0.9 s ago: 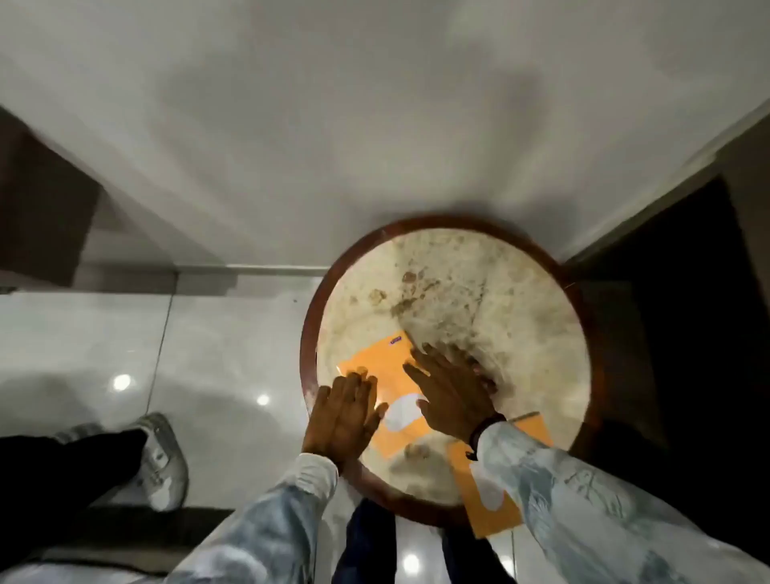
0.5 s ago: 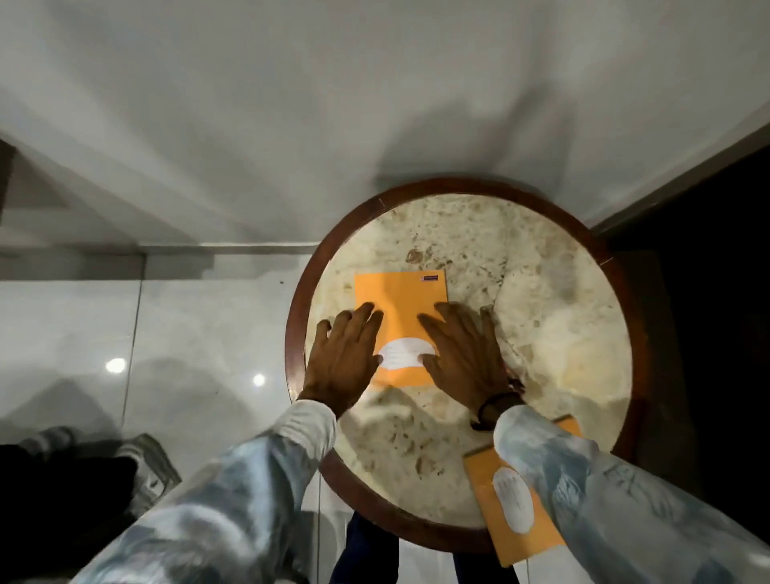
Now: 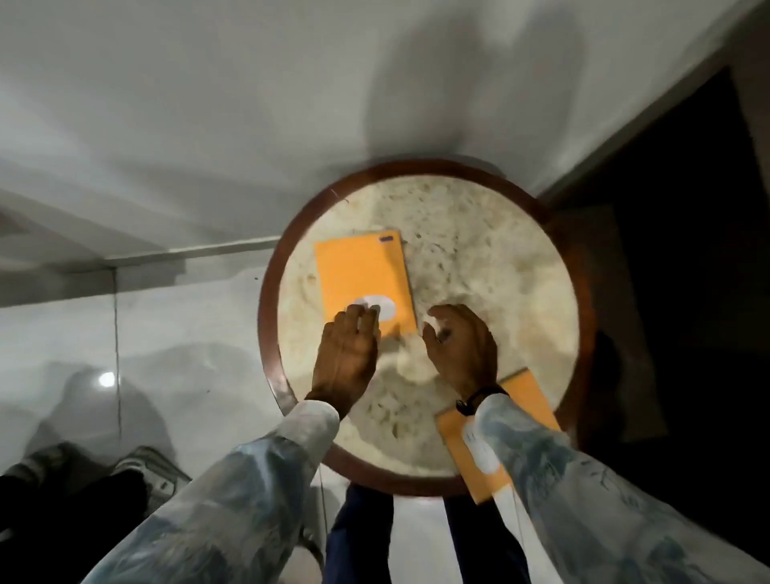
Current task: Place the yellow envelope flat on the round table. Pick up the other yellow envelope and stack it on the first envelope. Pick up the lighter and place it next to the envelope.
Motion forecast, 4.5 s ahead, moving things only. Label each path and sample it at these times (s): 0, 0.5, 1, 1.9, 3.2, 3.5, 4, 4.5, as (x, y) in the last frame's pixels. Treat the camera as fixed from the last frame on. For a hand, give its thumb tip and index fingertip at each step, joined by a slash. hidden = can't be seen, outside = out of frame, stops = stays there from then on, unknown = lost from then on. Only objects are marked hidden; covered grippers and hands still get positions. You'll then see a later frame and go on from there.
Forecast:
yellow-orange envelope with white label and scribble: (498, 435) (507, 432) (462, 347) (362, 287) stops
small red and black rectangular lighter: hidden (456, 343) (456, 343) (456, 343) (456, 343) (456, 343) (472, 332) (483, 295)
left hand: (369, 337)/(371, 311) (477, 418)/(474, 387) (415, 351)/(406, 344) (336, 310)/(332, 293) (342, 308)/(330, 303) (338, 308)/(323, 289) (425, 371)/(425, 347) (456, 375)/(448, 336)
right hand: (429, 325)/(430, 315) (519, 458)/(540, 464) (489, 347)/(507, 330) (386, 276)/(384, 264) (380, 274)/(403, 270) (417, 273)/(428, 267) (486, 352)/(482, 326) (486, 313)/(504, 294)

